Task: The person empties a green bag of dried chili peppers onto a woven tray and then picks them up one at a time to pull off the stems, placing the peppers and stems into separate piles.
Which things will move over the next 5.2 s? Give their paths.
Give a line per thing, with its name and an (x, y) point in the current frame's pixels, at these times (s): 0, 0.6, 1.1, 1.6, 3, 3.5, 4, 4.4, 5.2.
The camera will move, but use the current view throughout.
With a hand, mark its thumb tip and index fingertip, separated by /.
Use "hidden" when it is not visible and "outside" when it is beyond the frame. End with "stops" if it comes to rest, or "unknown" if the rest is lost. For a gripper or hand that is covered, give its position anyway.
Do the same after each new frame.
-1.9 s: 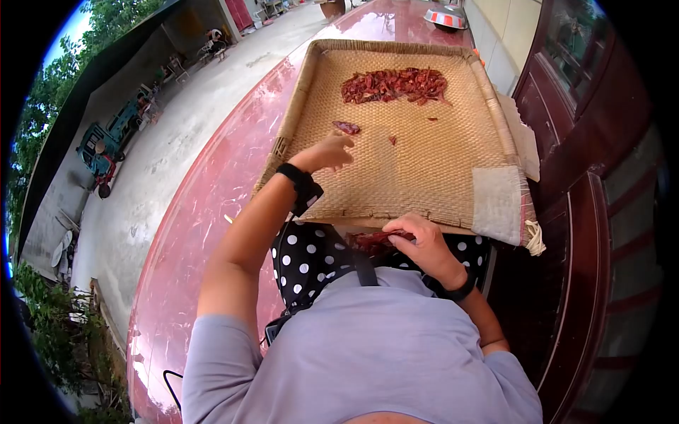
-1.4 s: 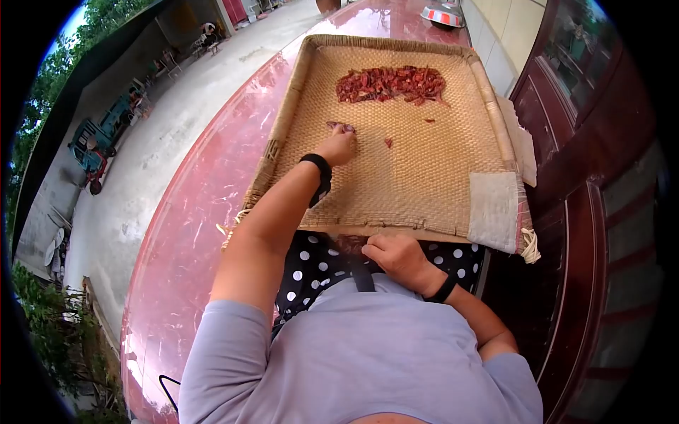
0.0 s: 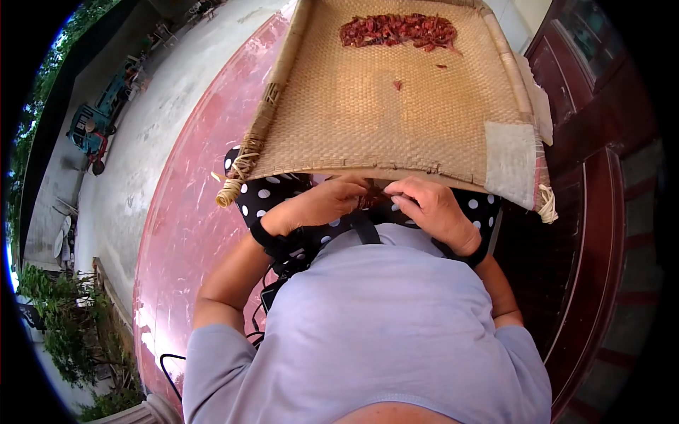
green bag with handles: hidden (348, 195) (351, 189) (339, 189) (170, 58) (239, 11) outside (357, 20) (405, 39)
heap of large dried red chilies: hidden (355, 192) (342, 192) hidden hidden hidden hidden (386, 100) hidden
left hand: (358, 208)/(372, 202) (333, 194)/(332, 194) (314, 181)/(315, 175) (284, 145)/(282, 138) (125, 1)/outside outside outside (250, 1)/outside outside
right hand: (398, 201)/(392, 189) (389, 208)/(384, 203) (383, 211)/(378, 206) (379, 212)/(374, 208) (244, 82)/(263, 44) (321, 62)/(332, 44) outside (433, 48)/(421, 47) (442, 109)/(436, 101)

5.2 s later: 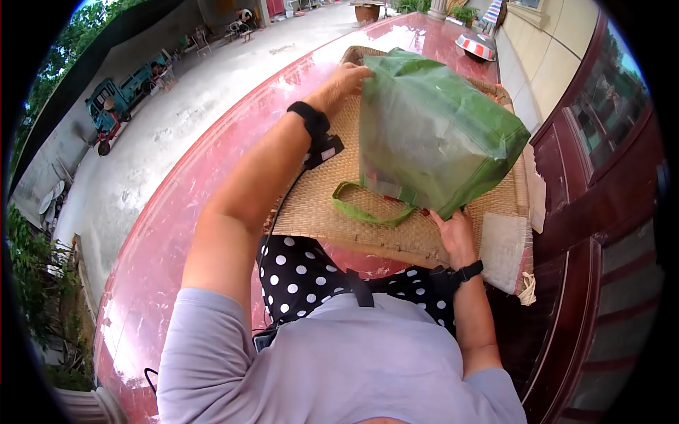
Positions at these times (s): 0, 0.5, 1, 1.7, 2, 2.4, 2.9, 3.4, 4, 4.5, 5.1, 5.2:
green bag with handles: (435, 132) (435, 135) (451, 107) (462, 71) (368, 84) (280, 128) (151, 182) (166, 242) (207, 172) (354, 251) (346, 263) (348, 263)
left hand: (377, 70)/(377, 75) (373, 66)/(368, 65) (374, 1)/(370, 1) outside (240, 68)/(243, 24) (266, 222)/(173, 141) (213, 258)/(148, 208) (135, 251)/(115, 241) (190, 185)/(169, 186) (345, 252)/(338, 236) (332, 256)/(328, 249) (338, 249)/(338, 237)
right hand: (451, 199)/(446, 190) (456, 206)/(453, 197) (473, 183)/(466, 172) (532, 124)/(516, 102) (499, 68)/(473, 44) (386, 45)/(352, 41) (171, 92)/(134, 112) (258, 259)/(246, 253) (352, 284)/(340, 280) (365, 268)/(366, 253) (360, 274)/(359, 275) (364, 277)/(360, 276)

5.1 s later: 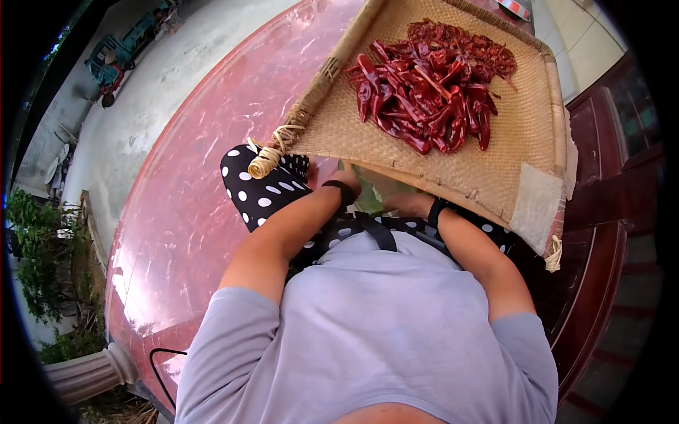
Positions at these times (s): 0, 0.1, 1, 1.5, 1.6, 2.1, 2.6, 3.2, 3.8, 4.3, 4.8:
green bag with handles: (368, 195) (371, 196) (384, 197) (388, 192) (386, 191) (399, 194) (396, 190) (402, 194) (395, 197) (373, 187) (382, 193)
left hand: (353, 187)/(349, 179) (362, 179)/(363, 166) (381, 184)/(384, 187) (345, 208)/(337, 202) (341, 208)/(341, 202) (360, 181)/(360, 185) (349, 184)/(352, 182) (360, 191)/(366, 184) (367, 213)/(373, 210) (379, 218)/(385, 220) (379, 203)/(385, 204)
right hand: (384, 209)/(382, 210) (387, 212)/(382, 211) (415, 192)/(410, 181) (430, 184)/(428, 174) (432, 184)/(429, 174) (433, 184)/(431, 174) (431, 181)/(429, 170) (429, 181)/(428, 171) (434, 181)/(434, 170) (406, 207)/(402, 195) (410, 184)/(412, 175)

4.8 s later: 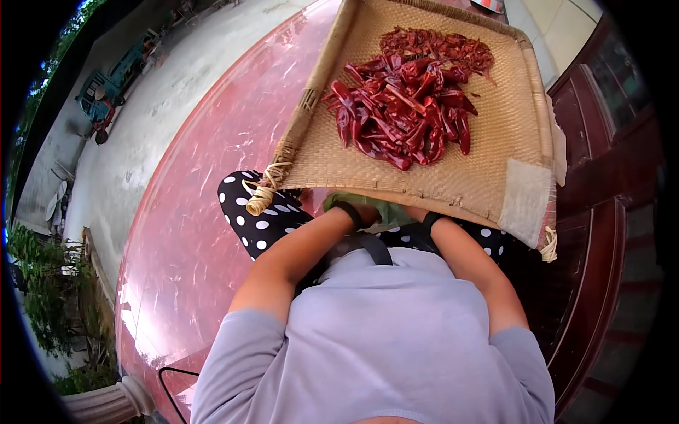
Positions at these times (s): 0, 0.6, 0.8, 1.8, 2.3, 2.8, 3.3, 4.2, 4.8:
dried red chili: hidden hidden hidden hidden hidden hidden hidden (386, 150) (403, 181)
left hand: (372, 220)/(378, 220) (344, 229)/(342, 228) (345, 232)/(345, 229) (348, 235)/(353, 228) (353, 236)/(358, 230) (357, 234)/(358, 230) (368, 177)/(370, 171) (374, 163)/(382, 150) (385, 168)/(389, 164)

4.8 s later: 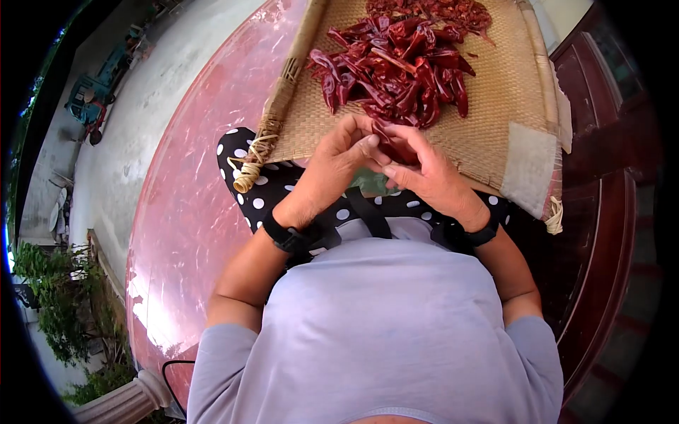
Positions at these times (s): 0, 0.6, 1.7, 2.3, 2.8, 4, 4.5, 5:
dried red chili: (393, 146) (386, 181) hidden hidden hidden hidden hidden hidden
dried red chili: hidden hidden (346, 85) (346, 95) (396, 150) hidden hidden hidden
dried red chili: hidden hidden hidden hidden hidden (378, 136) (391, 154) hidden
left hand: (371, 132)/(375, 128) (351, 142)/(353, 130) (360, 121)/(356, 107) (339, 111)/(338, 107) (367, 142)/(365, 138) (359, 140)/(356, 138) (364, 140)/(364, 139) (366, 153)/(370, 142)
right hand: (391, 166)/(389, 136) (405, 189)/(398, 174) (404, 173)/(410, 159) (401, 180)/(397, 155) (411, 160)/(407, 141) (402, 180)/(397, 149) (410, 164)/(407, 151) (400, 170)/(393, 156)

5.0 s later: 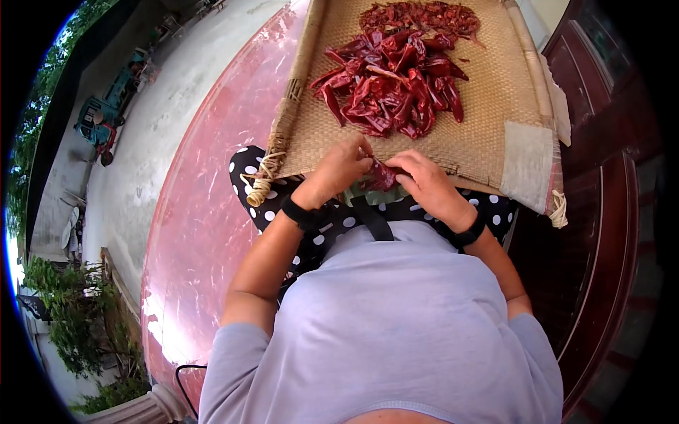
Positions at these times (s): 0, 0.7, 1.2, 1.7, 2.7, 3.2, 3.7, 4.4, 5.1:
dried red chili: (381, 175) (389, 190) hidden hidden hidden hidden hidden hidden hidden
dried red chili: hidden hidden (346, 99) (404, 168) hidden hidden hidden hidden hidden
dried red chili: hidden hidden hidden hidden (387, 151) (388, 184) hidden hidden hidden
dried red chili: hidden hidden hidden hidden hidden hidden (363, 110) (385, 183) hidden
left hand: (367, 164)/(371, 153) (351, 127)/(343, 108) (352, 123)/(350, 112) (379, 166)/(385, 161) (380, 158)/(380, 152) (379, 147)/(385, 134) (369, 130)/(381, 116) (359, 136)/(354, 122) (360, 134)/(347, 117)
right hand: (400, 177)/(392, 164) (403, 181)/(399, 177) (406, 172)/(405, 146) (411, 171)/(410, 160) (407, 173)/(408, 154) (401, 186)/(404, 178) stops

